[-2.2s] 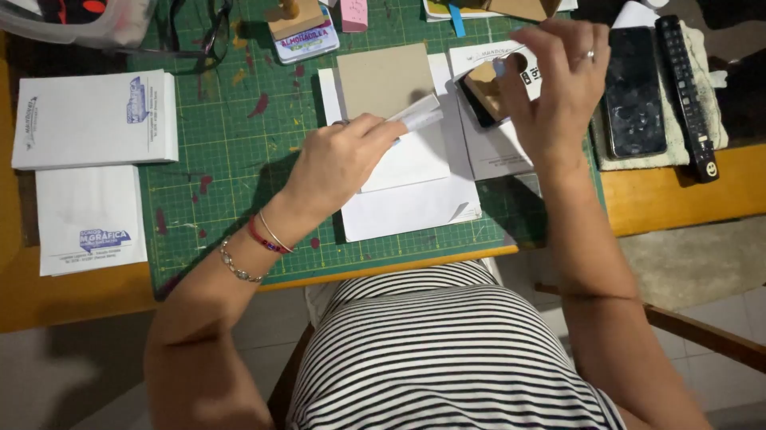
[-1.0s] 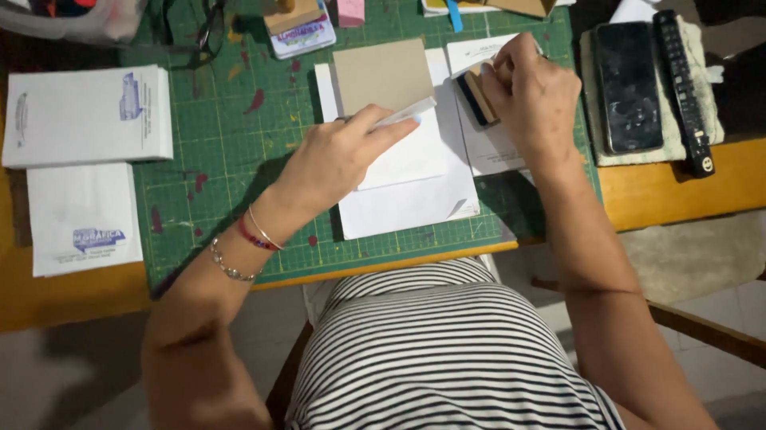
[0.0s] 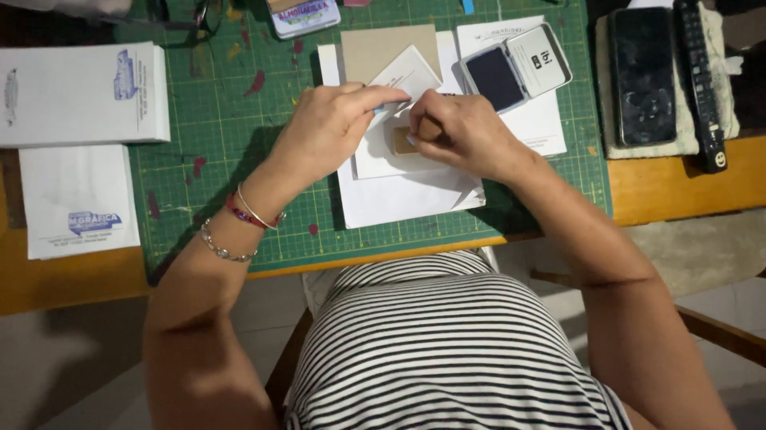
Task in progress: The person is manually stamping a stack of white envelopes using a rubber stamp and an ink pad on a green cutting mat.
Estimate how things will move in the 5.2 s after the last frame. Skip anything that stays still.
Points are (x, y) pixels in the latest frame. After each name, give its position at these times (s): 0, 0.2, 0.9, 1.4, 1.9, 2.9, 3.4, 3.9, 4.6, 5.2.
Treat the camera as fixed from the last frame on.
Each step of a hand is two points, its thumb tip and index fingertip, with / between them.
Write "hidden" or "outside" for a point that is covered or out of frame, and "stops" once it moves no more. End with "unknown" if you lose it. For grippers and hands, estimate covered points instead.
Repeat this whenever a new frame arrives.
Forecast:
wooden-handled rubber stamp: (419, 136) (419, 137) (534, 52) (502, 72) (503, 68) (501, 71) (494, 75) (426, 130) (422, 131) (512, 60)
stack of white envelopes: (393, 122) (395, 124) (407, 134) (407, 133) (407, 136) (408, 130) (406, 128) (394, 117) (394, 122) (404, 133)
left hand: (369, 108)/(402, 92) (369, 111)/(404, 102) (380, 130)/(412, 119) (397, 176)/(411, 127) (397, 138)/(379, 149) (381, 113)/(396, 113) (374, 109)/(414, 74) (371, 97)/(380, 70) (374, 103)/(392, 50) (371, 122)/(407, 113)
right hand: (409, 142)/(417, 121) (412, 142)/(414, 120) (542, 29)/(559, 26) (508, 41)/(521, 45) (509, 42)/(526, 38) (504, 42)/(521, 45) (500, 44)/(519, 46) (424, 127)/(433, 119) (412, 133)/(421, 122) (523, 40)/(535, 35)

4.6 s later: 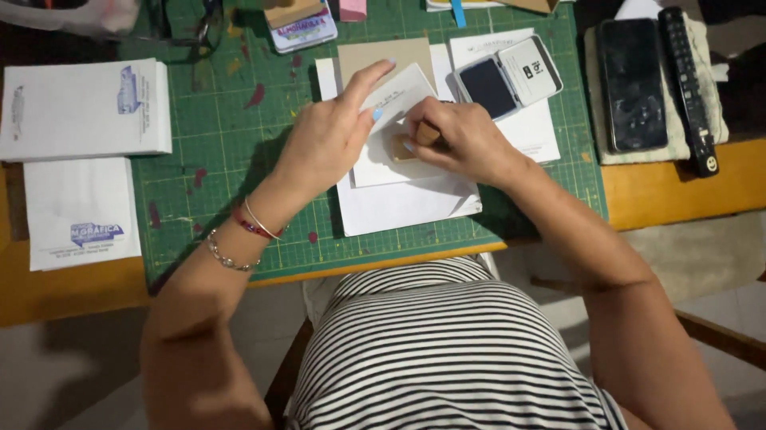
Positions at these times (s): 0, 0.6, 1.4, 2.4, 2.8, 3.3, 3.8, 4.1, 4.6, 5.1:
wooden-handled rubber stamp: (418, 140) (503, 71) (489, 86) (486, 85) (434, 125) (414, 138) (435, 127) (515, 66) (488, 89) (492, 90)
stack of white envelopes: (390, 131) (400, 142) (402, 143) (400, 136) (391, 121) (387, 124) (392, 128) (401, 136) (401, 138) (406, 146)
left hand: (370, 114)/(386, 63) (367, 132)/(402, 123) (392, 179)/(407, 125) (379, 113)/(385, 111) (365, 98)/(368, 98) (367, 97)/(363, 103) (369, 112)/(381, 81) (376, 126)/(403, 121) (370, 129)/(404, 117) (396, 161)/(406, 132)
right hand: (408, 142)/(416, 131) (513, 52)/(524, 47) (493, 57)/(512, 58) (503, 59)/(513, 56) (436, 130)/(438, 110) (410, 137)/(414, 123) (434, 125)/(442, 104) (524, 42)/(539, 40) (495, 55)/(511, 63) (498, 59)/(518, 60)

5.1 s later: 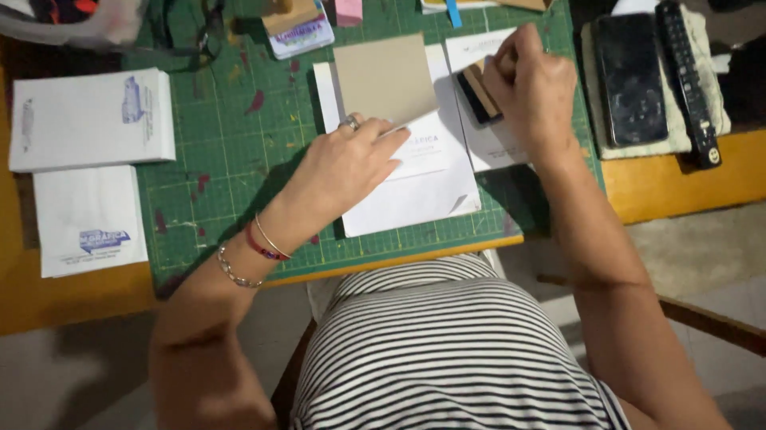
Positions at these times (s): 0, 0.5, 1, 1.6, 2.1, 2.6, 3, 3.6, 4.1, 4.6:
wooden-handled rubber stamp: (486, 87) (485, 82) (485, 82) (486, 82) (485, 83) (484, 85) (485, 85) (481, 84) (434, 123) (412, 131)
stack of white envelopes: (402, 146) (400, 144) (400, 139) (400, 129) (400, 131) (400, 131) (401, 130) (398, 130) (389, 125) (387, 126)
left hand: (393, 161)/(402, 132) (395, 181)/(398, 132) (377, 138)/(380, 144) (394, 146)/(369, 139) (401, 133)/(364, 136) (387, 115)/(386, 119) (390, 121)/(367, 127) (366, 115)/(394, 106) (360, 112)/(388, 101) (367, 110)/(390, 101)
right hand: (492, 56)/(511, 56) (496, 53)/(511, 52) (495, 54)/(512, 52) (489, 56)/(511, 52) (489, 55)/(511, 53) (488, 57)/(508, 56) (488, 58)/(510, 55) (486, 56)/(507, 56) (431, 124)/(438, 104) (408, 131)/(415, 115)

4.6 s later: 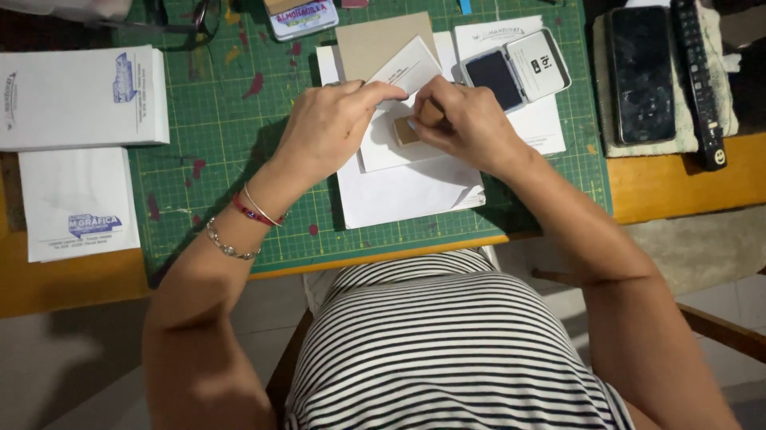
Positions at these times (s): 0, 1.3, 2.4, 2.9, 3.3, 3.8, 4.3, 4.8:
wooden-handled rubber stamp: (419, 123) (493, 77) (505, 72) (503, 69) (501, 70) (502, 70) (519, 66) (519, 66)
stack of white envelopes: (394, 117) (407, 132) (413, 128) (413, 128) (418, 129) (418, 129) (418, 124) (419, 122)
left hand: (373, 99)/(398, 91) (378, 124)/(404, 115) (394, 130)/(385, 134) (399, 131)/(375, 131) (393, 131)/(385, 134) (398, 138)/(383, 130) (400, 134)/(378, 135) (399, 133)/(379, 136)
right hand: (414, 123)/(423, 107) (500, 45)/(526, 50) (487, 50)/(513, 39) (486, 50)/(514, 40) (492, 51)/(514, 42) (492, 51)/(513, 40) (432, 116)/(439, 112) (432, 123)/(437, 118)

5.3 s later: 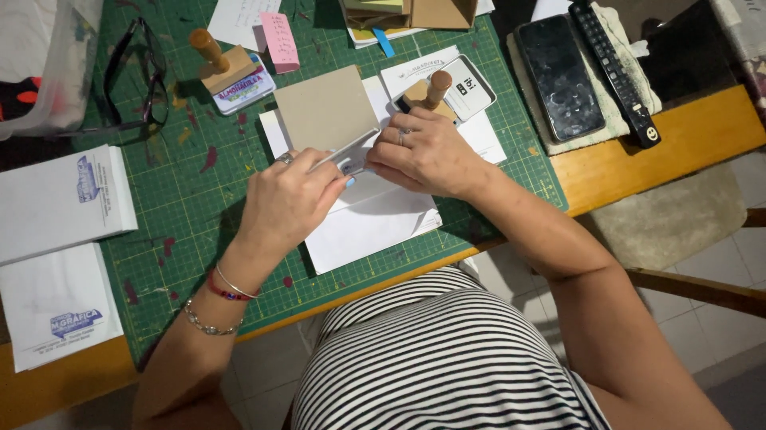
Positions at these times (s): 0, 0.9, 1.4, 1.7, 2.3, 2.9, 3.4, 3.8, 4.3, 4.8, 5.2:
right hand: (369, 162)/(372, 157) (343, 216)/(342, 210) (334, 245)/(312, 238) (337, 246)/(317, 240) (337, 235)/(323, 231) (333, 242)/(322, 239) (333, 243)/(320, 242) (335, 243)/(321, 243) (333, 232)/(322, 232) (334, 231)/(328, 230) (333, 227)/(320, 226)

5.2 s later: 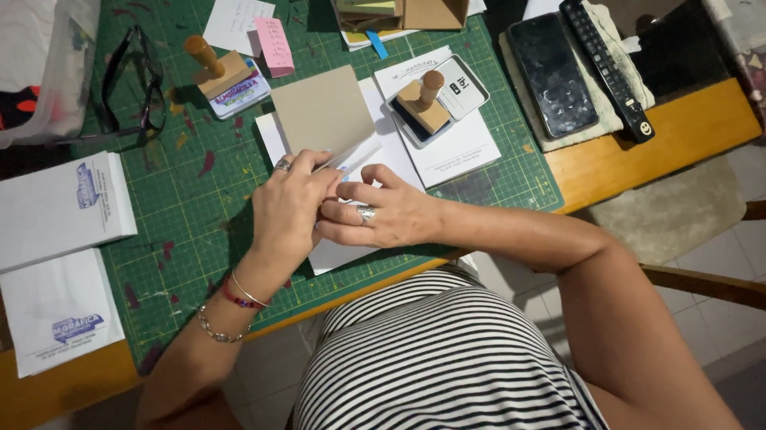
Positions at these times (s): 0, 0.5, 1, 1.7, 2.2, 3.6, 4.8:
left hand: (344, 179)/(333, 183) (342, 181)/(331, 185) (338, 187)/(328, 189) (328, 174)/(331, 171) (330, 174)/(325, 181) (338, 174)/(334, 172) (337, 173)/(338, 166)
right hand: (328, 225)/(316, 224) (327, 235)/(316, 233) (329, 237)/(326, 235) (362, 166)/(355, 145) (354, 151)/(345, 141) (358, 145)/(357, 145) (359, 151)/(357, 147)

